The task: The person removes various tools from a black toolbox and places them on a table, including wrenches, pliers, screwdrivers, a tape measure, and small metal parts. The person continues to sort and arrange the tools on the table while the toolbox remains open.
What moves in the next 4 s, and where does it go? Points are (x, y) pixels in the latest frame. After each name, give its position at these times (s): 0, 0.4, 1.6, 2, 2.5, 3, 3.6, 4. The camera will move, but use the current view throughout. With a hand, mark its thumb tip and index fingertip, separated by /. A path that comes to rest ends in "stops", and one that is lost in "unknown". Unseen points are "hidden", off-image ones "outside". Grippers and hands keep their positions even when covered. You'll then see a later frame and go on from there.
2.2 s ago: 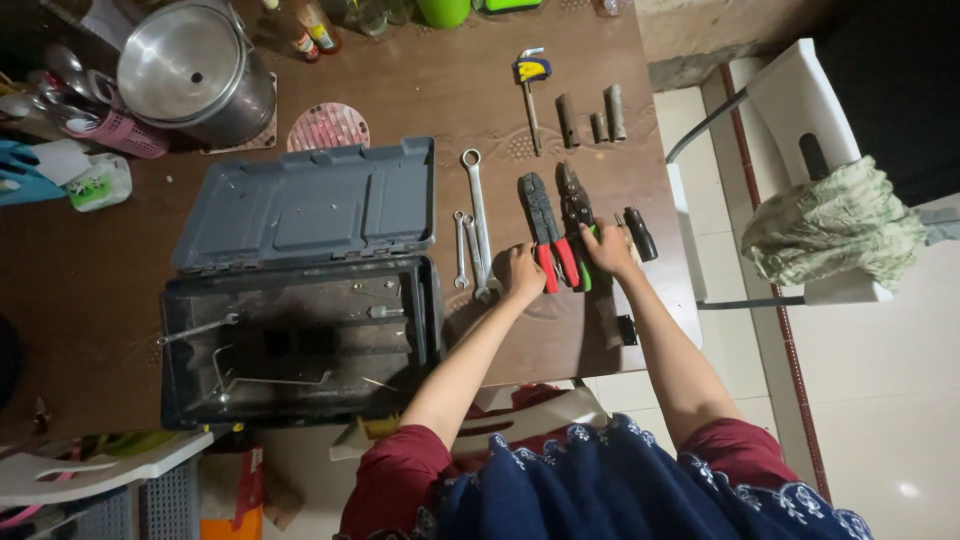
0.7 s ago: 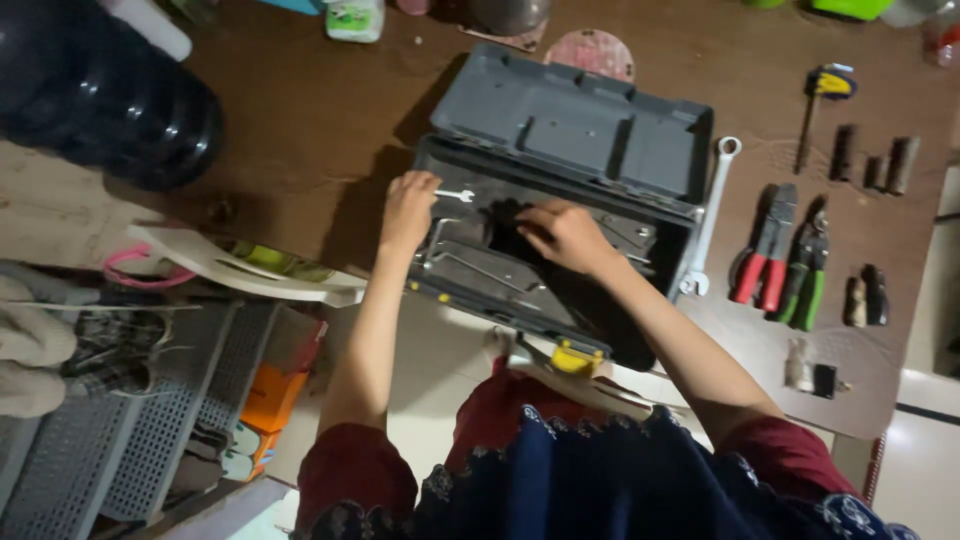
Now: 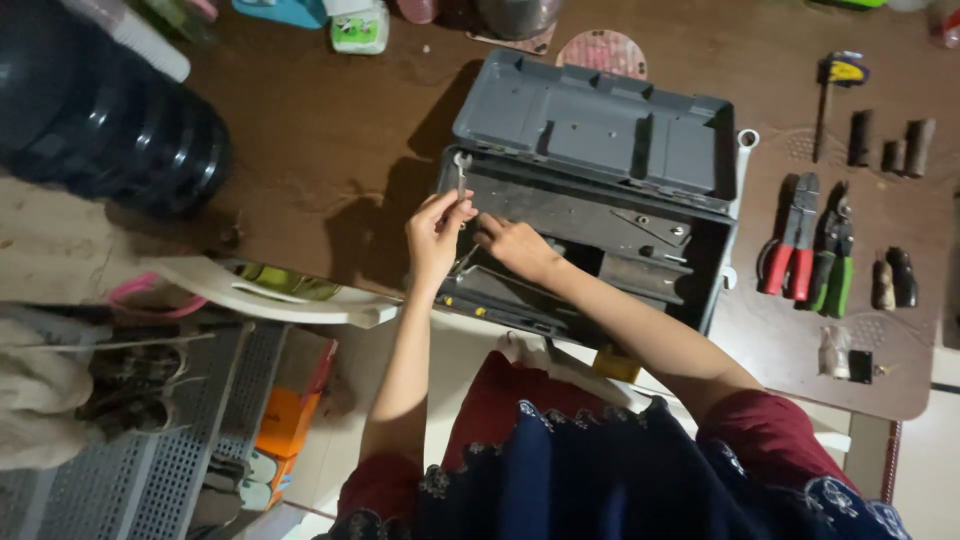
small silver open-end wrench: (461, 189) (582, 198) (732, 276) (670, 247) (687, 229) stops
short grey metal bit: (487, 229) (673, 234) (840, 315) (794, 306) (796, 306) hidden hidden hidden
thin metal rod tool: (645, 229) (645, 229) (645, 229) (645, 229) (645, 229) (630, 238) (603, 220) (599, 211)
small silver socket: (678, 231) (678, 231) (678, 231) (678, 231) (678, 231) (678, 231) (641, 224) (689, 225)
left hand: (466, 203)/(469, 192) (597, 220)/(594, 204) (740, 284)/(724, 273) (677, 255)/(670, 251) (710, 255)/(683, 224) (603, 234)/(605, 227) (598, 223)/(612, 217) (594, 205)/(595, 199)
right hand: (485, 243)/(481, 236) (691, 260)/(698, 251) (850, 321)/(854, 315) (786, 298)/(785, 289) (784, 294)/(785, 289) (694, 256)/(696, 242) (642, 232)/(634, 231) (697, 211)/(681, 204)

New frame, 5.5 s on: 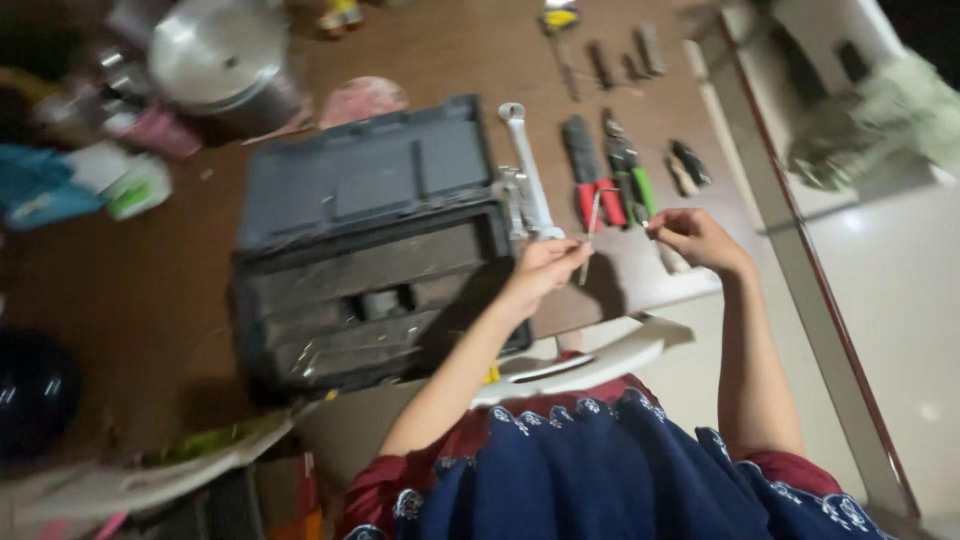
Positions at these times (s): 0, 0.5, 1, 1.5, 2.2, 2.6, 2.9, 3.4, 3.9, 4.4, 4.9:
thin metal rod tool: (590, 237) (661, 279) (685, 273) (692, 275) hidden hidden hidden hidden hidden hidden hidden
small silver socket: (648, 226) (712, 263) (719, 269) (726, 270) hidden hidden hidden hidden hidden hidden hidden
long silver hex key: (358, 357) (358, 357) (358, 357) (358, 357) (350, 364) (345, 368) (341, 371) (344, 363) (507, 214) (512, 208) (495, 213)
short silver metal pin: hidden hidden hidden hidden hidden hidden (279, 384) (283, 376) (372, 295) (516, 225) (608, 236)
left hand: (587, 245)/(586, 247) (678, 270)/(671, 277) (689, 266)/(686, 271) (701, 265)/(700, 262) (612, 243)/(623, 241) (362, 340)/(355, 338) (277, 385)/(273, 380) (283, 386)/(283, 381) (375, 299)/(379, 287) (517, 232)/(515, 226) (613, 240)/(603, 235)
right hand: (659, 236)/(645, 235) (711, 278)/(720, 272) (728, 273)/(716, 263) (732, 281)/(727, 264) (731, 231)/(732, 242) (461, 300)/(445, 284) (381, 371)/(367, 356) (370, 365)/(370, 362) (490, 233)/(497, 231) (518, 219)/(521, 219) (616, 213)/(618, 210)

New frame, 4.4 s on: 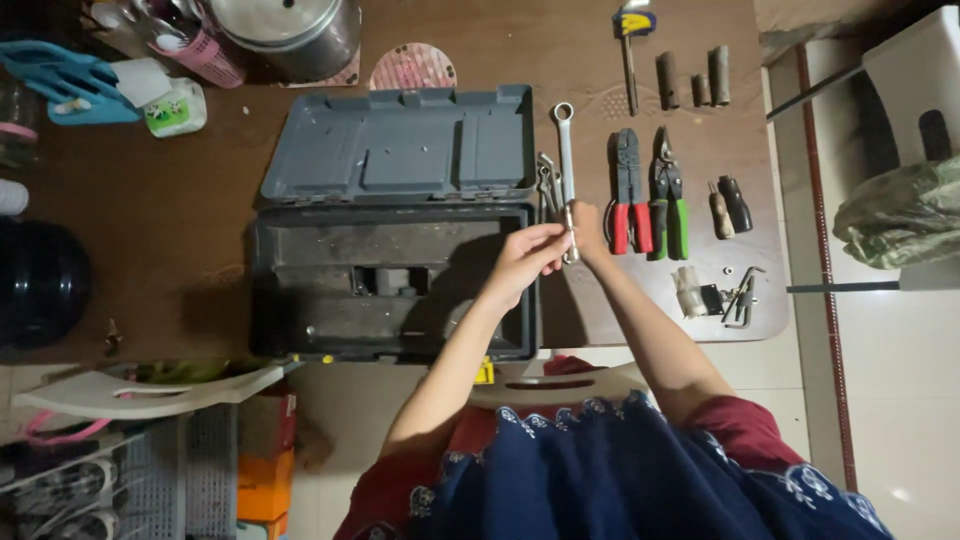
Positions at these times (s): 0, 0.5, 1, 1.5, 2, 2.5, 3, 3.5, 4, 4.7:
long silver hex key: (558, 202) (532, 209) stops
short silver metal pin: (570, 233) (660, 264) (748, 313) (756, 314) hidden hidden hidden hidden hidden hidden
small shiny metal fitting: hidden hidden hidden hidden hidden (296, 345) (316, 334) (314, 322) (297, 291) (560, 303)
dark slim metal bit: hidden hidden hidden hidden hidden hidden hidden (403, 325) (401, 318) (681, 293)
left hand: (569, 240)/(567, 232) (665, 270)/(654, 260) (744, 315)/(739, 316) (754, 309)/(748, 298) (597, 289)/(593, 273) (286, 351)/(288, 347) (303, 331)/(302, 331) (307, 333)/(307, 331) (303, 308)/(299, 301) (567, 320)/(567, 303)
right hand: (563, 217)/(567, 217) (672, 239)/(674, 236) (791, 331)/(793, 323) (787, 332)/(786, 323) (719, 256)/(720, 251) (400, 351)/(394, 341) (419, 338)/(420, 337) (410, 343)/(416, 338) (406, 328)/(404, 326) (663, 306)/(661, 301)

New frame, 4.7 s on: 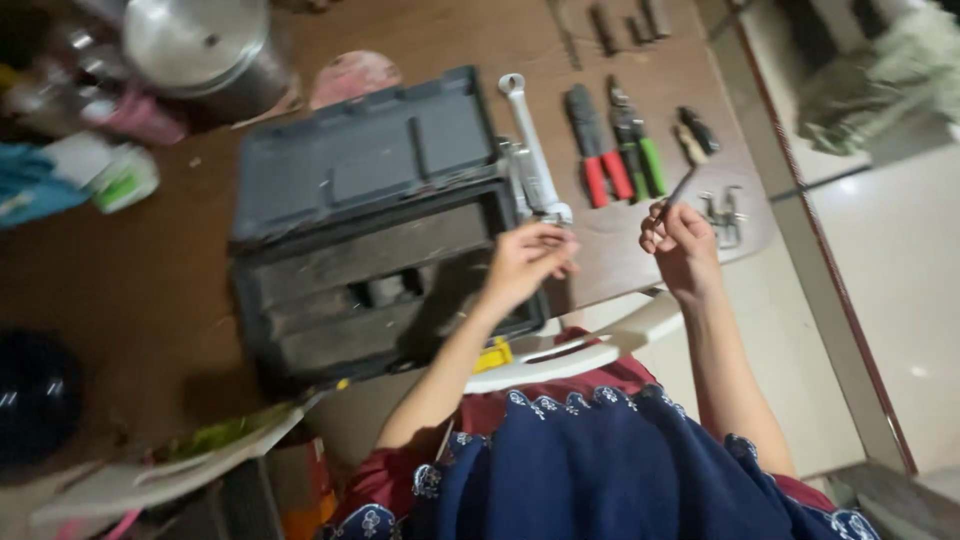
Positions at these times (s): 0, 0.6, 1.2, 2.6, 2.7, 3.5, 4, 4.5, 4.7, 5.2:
small shiny metal fitting: (562, 237) (643, 265) (660, 260) hidden hidden hidden hidden hidden hidden hidden
dark slim metal bit: (675, 195) (661, 251) (675, 242) hidden hidden hidden hidden hidden hidden hidden
black toolbox tray: (387, 289) (387, 289) (387, 289) (387, 289) (387, 289) (403, 266) (339, 116) (392, 132) (385, 140) (384, 130)
grey plastic socket set case: hidden hidden hidden hidden hidden hidden (436, 279) (436, 279) (450, 272) (381, 284)
left hand: (574, 250)/(568, 236) (652, 269)/(642, 261) (663, 262)/(655, 255) (574, 229)/(561, 225) (473, 252)/(466, 253) (271, 364)/(258, 364) (248, 243)/(228, 228) (393, 260)/(382, 252) (420, 264)/(394, 248) (345, 271)/(313, 250)
right hand: (661, 213)/(657, 210) (662, 264)/(665, 259) (679, 252)/(680, 247) (717, 185)/(721, 171) (631, 200)/(628, 181) (422, 283)/(434, 279) (373, 140)/(382, 138) (415, 155)/(411, 144) (407, 149)/(405, 141) (549, 246)/(555, 224)

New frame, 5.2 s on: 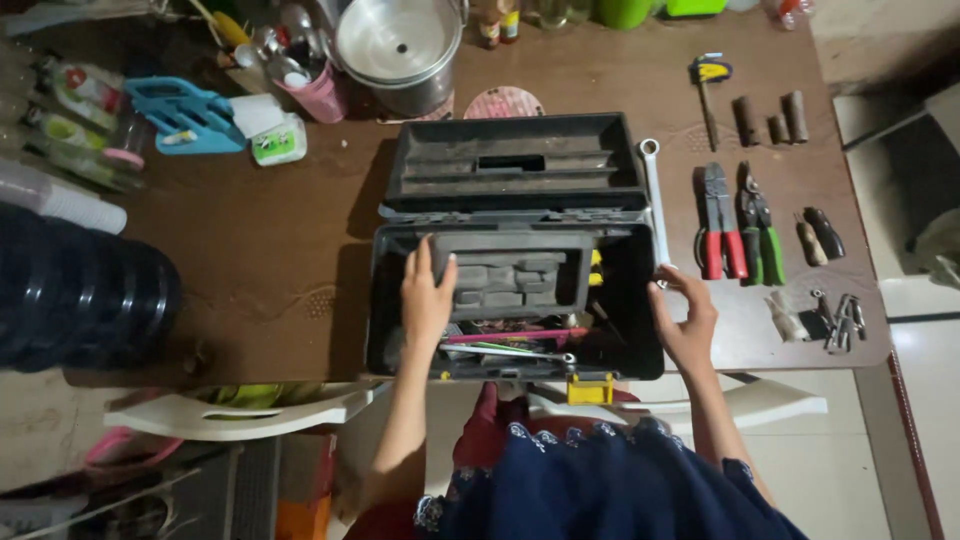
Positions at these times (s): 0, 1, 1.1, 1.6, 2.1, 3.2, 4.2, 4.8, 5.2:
grey plastic socket set case: (507, 274) (527, 137) (527, 128) (508, 146) stops
orange rivet gun with yellow grips: (594, 267) (594, 267) (594, 267) (594, 267) (531, 263) (768, 215) (734, 210) (724, 219) (724, 219)
left hand: (454, 262)/(430, 237) (482, 238)/(465, 225) (469, 239)/(456, 226) (464, 273)/(456, 266) (485, 291)/(479, 264) (738, 253)/(724, 236) (705, 248)/(698, 227) (496, 345)/(494, 331) (495, 329)/(491, 321)
right hand: (649, 286)/(660, 266) (572, 108)/(583, 123) (564, 97)/(584, 113) (566, 147)/(574, 125) (560, 282)/(558, 267) (764, 244)/(771, 244) (741, 232)/(752, 242) (543, 355)/(540, 330) (550, 323)/(552, 317)

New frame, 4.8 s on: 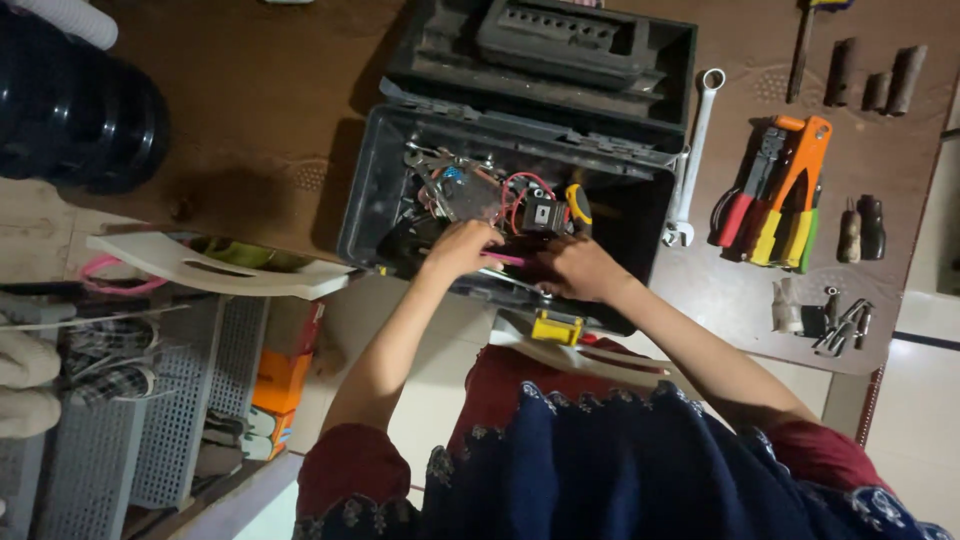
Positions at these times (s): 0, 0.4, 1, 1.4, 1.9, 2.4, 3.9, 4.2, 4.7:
pink and green hacksaw: (502, 258) (514, 247) (664, 163) (891, 201) (803, 216) (800, 190) stops
large adjustable wrench: hidden hidden hidden hidden hidden hidden (552, 206) (751, 151) (670, 174)
left hand: (499, 263)/(500, 248) (501, 246)/(500, 237) (638, 181)/(590, 115) (827, 203)/(835, 191) (765, 212)/(768, 198) (762, 229)/(770, 208) (498, 191)/(496, 173) (632, 222)/(639, 213) (661, 224)/(671, 214)
right hand: (540, 286)/(546, 260) (556, 256)/(561, 250) (760, 260)/(738, 265) (907, 294)/(861, 308) (849, 269)/(823, 282) (859, 256)/(893, 248) (563, 236)/(560, 231) (735, 184)/(731, 190) (673, 190)/(674, 186)

